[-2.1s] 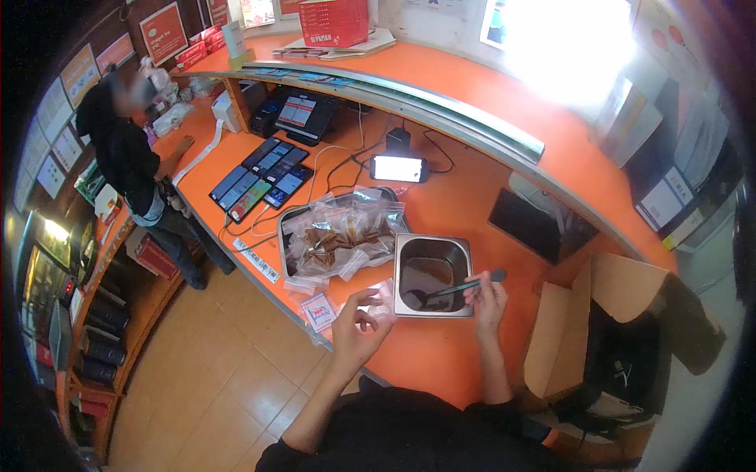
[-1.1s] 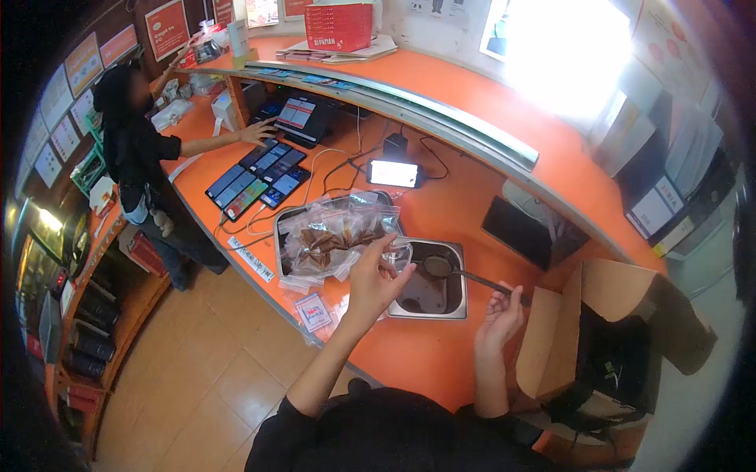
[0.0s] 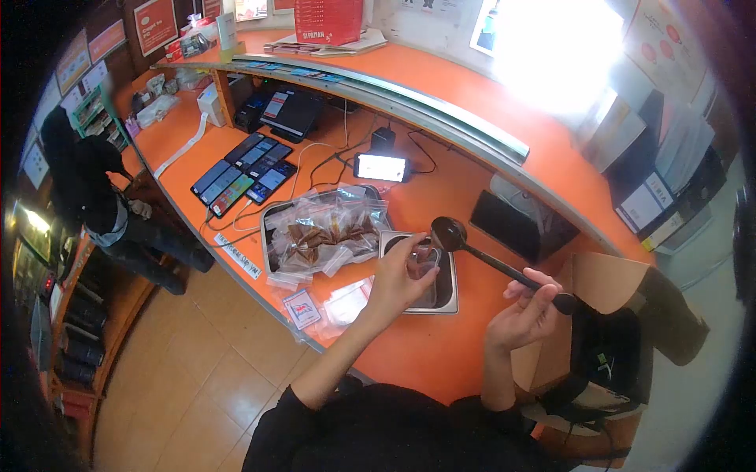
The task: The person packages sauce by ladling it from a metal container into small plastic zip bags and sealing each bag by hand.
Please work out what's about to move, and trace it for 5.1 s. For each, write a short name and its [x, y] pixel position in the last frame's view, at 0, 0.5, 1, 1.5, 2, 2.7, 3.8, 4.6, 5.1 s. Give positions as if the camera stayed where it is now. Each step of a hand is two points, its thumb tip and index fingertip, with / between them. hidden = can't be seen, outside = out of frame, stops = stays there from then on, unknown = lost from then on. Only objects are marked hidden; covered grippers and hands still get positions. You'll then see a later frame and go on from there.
black ladle: [496, 263] [495, 241] [440, 284] [436, 269] stops
small clear zip bag: [424, 260] [419, 262] [394, 264] [413, 288] [409, 299] [331, 211] hidden hidden hidden
small clear zip bag: hidden hidden hidden hidden hidden hidden [359, 295] [384, 307] [383, 303]
left hand: [434, 271]/[424, 233] [430, 272]/[420, 236] [408, 272]/[396, 246] [424, 288]/[413, 277] [398, 290]/[399, 292] [341, 232]/[334, 219] [342, 308]/[345, 304] [381, 319]/[376, 321] [395, 319]/[384, 282]
right hand: [558, 289]/[530, 269] [559, 267]/[534, 256] [472, 273]/[458, 272] [432, 283]/[436, 277] [418, 293]/[421, 290] [460, 280]/[461, 279] [367, 313]/[370, 298] [385, 324]/[392, 321] [401, 296]/[402, 290]

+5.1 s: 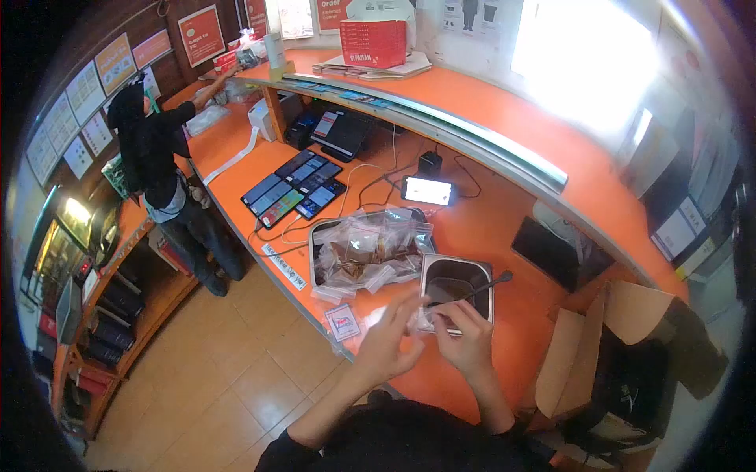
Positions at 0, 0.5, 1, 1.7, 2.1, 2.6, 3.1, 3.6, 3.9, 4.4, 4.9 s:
black ladle: [475, 293] [475, 293] [475, 293] [475, 293] [453, 302] [471, 312] [489, 313] [512, 270] [507, 297] [528, 287] [486, 324]
small clear zip bag: [421, 322] [434, 319] [441, 318] [398, 318] [396, 320] [386, 322] [382, 319] [408, 274] [431, 273] [460, 280] [460, 278]
left hand: [430, 338]/[423, 302] [420, 340]/[420, 306] [441, 343]/[441, 302] [405, 326]/[393, 297] [406, 329]/[395, 303] [398, 326]/[387, 311] [400, 318]/[389, 304] [424, 285]/[410, 259] [445, 283]/[431, 247] [469, 290]/[457, 246] [470, 290]/[461, 249]
right hand: [438, 317]/[440, 311] [451, 324]/[448, 321] [447, 319]/[449, 319] [496, 283]/[497, 281] [460, 285]/[463, 291] [484, 302]/[472, 308] [528, 313]/[511, 313] [558, 289]/[540, 282] [549, 306]/[533, 301] [572, 302]/[551, 291] [486, 333]/[492, 320]

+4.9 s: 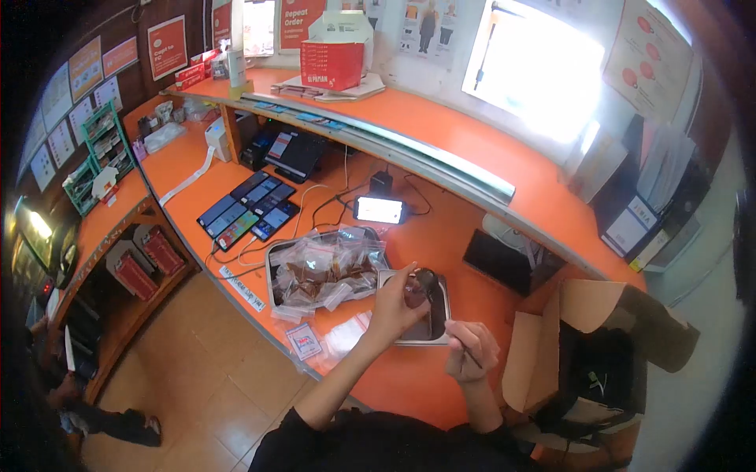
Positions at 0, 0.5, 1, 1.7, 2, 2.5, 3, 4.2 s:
black ladle: [446, 324] [452, 316] [440, 311] [433, 307] stops
small clear zip bag: [416, 290] [341, 216] [293, 172] [397, 297] [402, 312] [394, 329] [404, 324] [395, 322]
left hand: [426, 301]/[415, 262] [358, 218]/[313, 164] [308, 169]/[261, 131] [401, 291]/[398, 284] [401, 300]/[398, 299] [393, 316]/[390, 318] [393, 311]/[390, 310] [381, 306]/[380, 304]
right hand: [447, 337]/[451, 324] [493, 308]/[475, 313] [459, 316]/[475, 309] [421, 292]/[424, 287] [417, 304]/[421, 302] [409, 322]/[416, 320] [426, 325]/[430, 323] [413, 328]/[420, 324]

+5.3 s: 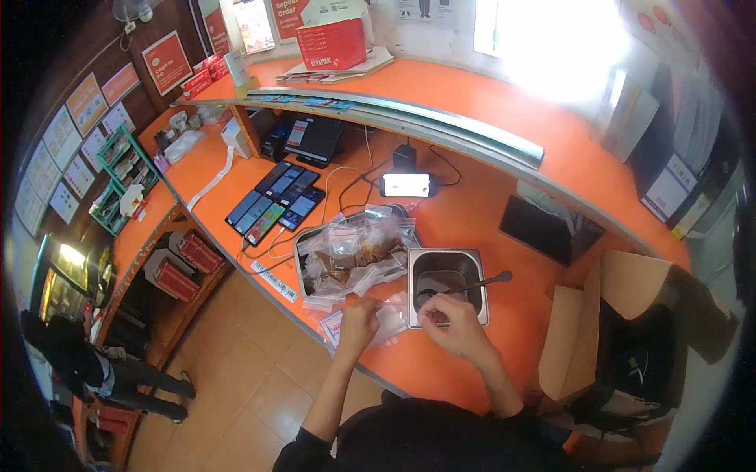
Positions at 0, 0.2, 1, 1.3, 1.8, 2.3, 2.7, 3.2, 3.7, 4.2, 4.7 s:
black ladle: [464, 288] [464, 288] [464, 288] [464, 288] [464, 288] [464, 288] [464, 288] [449, 291] [460, 299] [464, 297] [483, 280]
small clear zip bag: [387, 317] [392, 314] [399, 318] [414, 324] [429, 318] [434, 320] [395, 322] [394, 332] [375, 327] [377, 322] [381, 292]
left hand: [374, 309]/[378, 304] [373, 307]/[379, 300] [403, 327]/[398, 323] [413, 335]/[410, 338] [432, 345]/[433, 307] [436, 348]/[427, 309] [410, 332]/[396, 309] [405, 331]/[393, 323] [389, 332]/[379, 323] [390, 331]/[372, 309] [395, 295]/[376, 273]
right hand: [424, 318]/[426, 314] [412, 320]/[412, 314] [406, 330]/[410, 327] [420, 337]/[424, 335] [438, 315]/[435, 312] [434, 323]/[434, 321] [494, 289]/[504, 285] [457, 285]/[453, 288] [479, 286]/[468, 293] [491, 279]/[477, 288] [520, 279]/[507, 279]

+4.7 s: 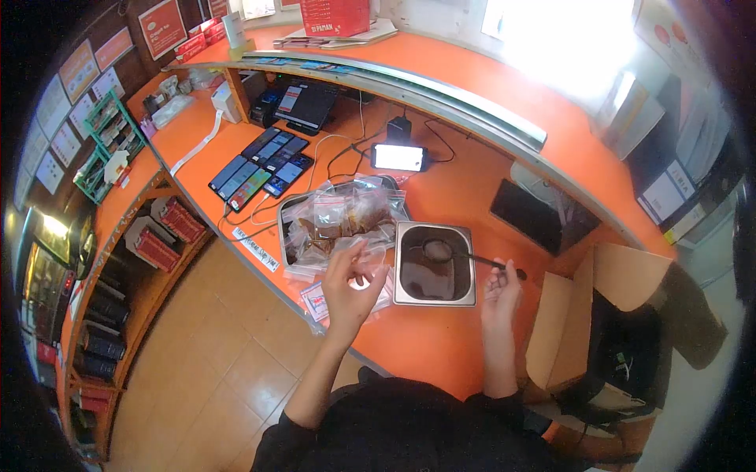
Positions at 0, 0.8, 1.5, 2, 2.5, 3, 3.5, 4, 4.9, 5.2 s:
black ladle: [475, 258] [501, 243] [471, 287] [491, 263] [451, 256] stops
small clear zip bag: [367, 264] [424, 249] [434, 252] [420, 255] [437, 279] [434, 297] [423, 307] [336, 208] stops
small clear zip bag: hidden hidden hidden hidden hidden hidden hidden hidden [374, 292] [366, 308]
left hand: [383, 267]/[365, 242] [434, 258]/[420, 218] [444, 260]/[432, 220] [429, 265]/[416, 230] [454, 283]/[432, 265] [416, 288]/[413, 287] [416, 302]/[413, 301] [365, 252]/[357, 232] [353, 290]/[355, 287] [353, 303]/[360, 300]
right hand: [512, 261]/[498, 260] [553, 251]/[531, 246] [473, 303]/[476, 286] [541, 273]/[521, 267] [445, 282]/[452, 260] [447, 290]/[451, 290] [424, 301]/[430, 300] [458, 284]/[462, 285] [398, 295]/[400, 282] [382, 307]/[382, 301]

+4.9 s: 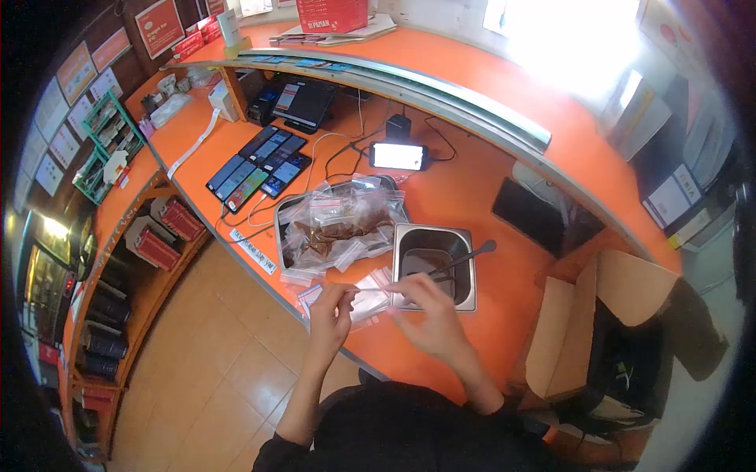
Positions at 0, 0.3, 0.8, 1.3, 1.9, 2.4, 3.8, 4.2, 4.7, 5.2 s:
black ladle: [454, 263] [454, 263] [454, 263] [454, 263] [454, 263] [449, 265] [471, 266] [484, 249] [498, 241] [507, 247]
small clear zip bag: [371, 299] [362, 315] [386, 311] [388, 303] [405, 306] [376, 311] [355, 271] [381, 247] [417, 248] [434, 252]
left hand: [350, 296]/[352, 293] [350, 310]/[356, 307] [387, 323]/[382, 324] [384, 312]/[376, 276] [408, 328]/[400, 291] [393, 322]/[376, 295] [374, 277]/[352, 254] [400, 259]/[384, 227] [429, 259]/[414, 219] [443, 265]/[432, 221]
right hand: [395, 304]/[396, 290] [379, 314]/[379, 309] [391, 325]/[400, 323] [409, 301]/[414, 297] [412, 303]/[414, 300] [479, 247]/[479, 243] [519, 270]/[504, 267] [541, 267]/[524, 261] [562, 262]/[542, 254] [578, 267]/[553, 254]

